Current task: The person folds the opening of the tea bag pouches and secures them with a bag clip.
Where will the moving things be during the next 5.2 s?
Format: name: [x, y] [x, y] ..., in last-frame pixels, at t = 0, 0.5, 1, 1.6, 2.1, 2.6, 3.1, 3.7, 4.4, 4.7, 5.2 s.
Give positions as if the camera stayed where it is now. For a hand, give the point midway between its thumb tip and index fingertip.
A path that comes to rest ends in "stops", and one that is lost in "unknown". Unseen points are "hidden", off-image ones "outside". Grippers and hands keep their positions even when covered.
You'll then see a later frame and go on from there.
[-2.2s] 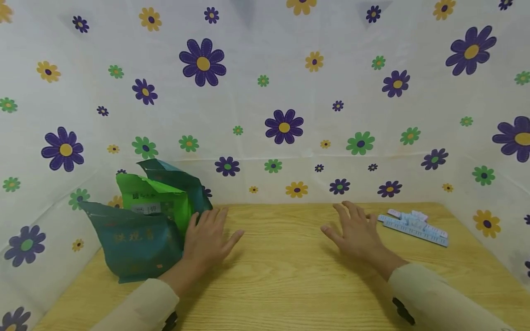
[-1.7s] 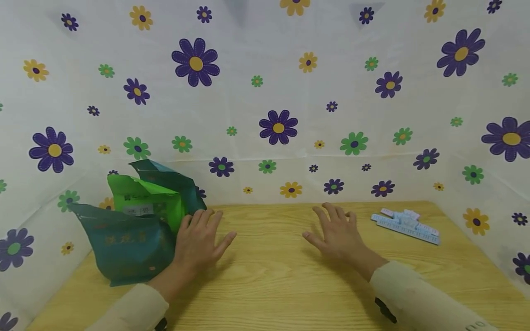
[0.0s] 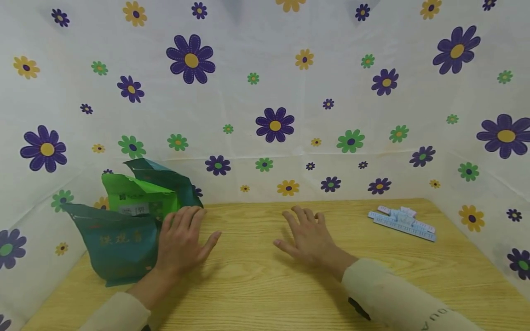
dark teal tea pouch: [124, 245] [124, 245] [124, 245] [124, 245] [124, 245] [124, 245] [124, 245] [128, 242] [131, 243] [132, 243] [141, 241]
left hand: [207, 218] [201, 216] [182, 219] [151, 220] [130, 221] [111, 222] [99, 220] [104, 230] [109, 231] [111, 232] [121, 231]
right hand: [270, 222] [262, 223] [259, 225] [249, 227] [244, 228] [240, 229] [235, 230] [231, 229] [232, 230] [229, 232] [225, 232]

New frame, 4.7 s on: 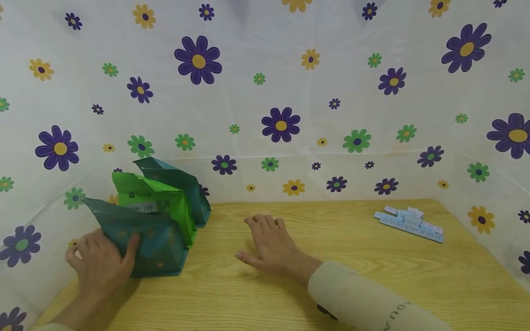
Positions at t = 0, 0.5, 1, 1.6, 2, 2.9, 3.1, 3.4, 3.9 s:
dark teal tea pouch: [142, 239] [151, 238] [158, 237] [168, 236] [174, 235] [192, 235] [197, 235] [202, 233] [214, 229]
left hand: [121, 229] [130, 228] [137, 228] [148, 228] [153, 230] [172, 238] [177, 239] [183, 238] [192, 236]
right hand: [235, 230] [230, 231] [219, 233] [214, 238] [211, 240] [226, 241] [231, 241] [234, 240] [243, 239]

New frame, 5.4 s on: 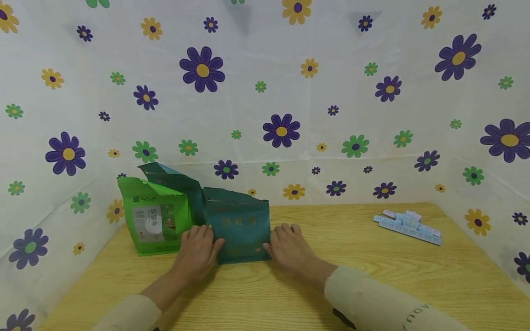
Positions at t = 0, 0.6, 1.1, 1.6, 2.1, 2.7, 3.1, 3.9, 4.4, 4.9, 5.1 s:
dark teal tea pouch: [238, 226] [250, 226] [260, 224] [274, 222] [287, 220] [297, 218] stops
left hand: [213, 232] [223, 235] [231, 232] [244, 231] [255, 230] [264, 229] [264, 229] [265, 228] [265, 229] [263, 213] [263, 192]
right hand: [262, 238] [271, 238] [280, 237] [292, 237] [303, 236] [311, 234] [311, 234] [311, 234] [312, 234] [311, 219] [310, 199]

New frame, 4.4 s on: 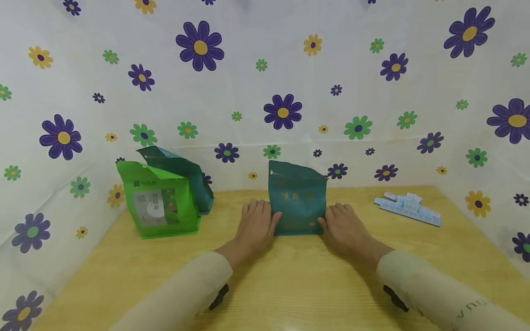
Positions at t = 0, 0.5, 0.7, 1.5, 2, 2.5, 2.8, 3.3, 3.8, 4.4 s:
left hand: [266, 213] [265, 198] [265, 177] [290, 167] [288, 169] stops
right hand: [313, 218] [313, 203] [312, 184] [306, 179] [305, 180] [306, 171] [304, 173] [303, 184] [308, 188] [329, 177]

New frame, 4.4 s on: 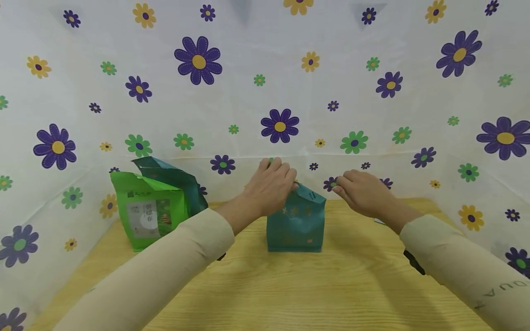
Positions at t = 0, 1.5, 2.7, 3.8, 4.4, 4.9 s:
light blue bag clip: hidden [406, 226] [398, 220] [370, 204] [362, 203] [354, 202]
right hand: [325, 189] [391, 221] [379, 215] [355, 200] [348, 198] [343, 196]

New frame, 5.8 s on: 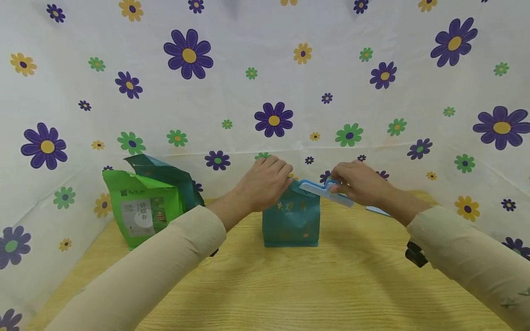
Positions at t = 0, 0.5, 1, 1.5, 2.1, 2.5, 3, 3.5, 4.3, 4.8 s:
light blue bag clip: [327, 191] [324, 191] [315, 188] [304, 184] stops
left hand: [280, 177] [283, 177] [285, 175] [283, 174] [278, 178] [272, 177] [255, 185] [258, 205] [258, 225] [257, 221]
right hand: [319, 185] [316, 184] [307, 182] [294, 179] [295, 182] [295, 183] [303, 196] [303, 207] [306, 228] [307, 226]

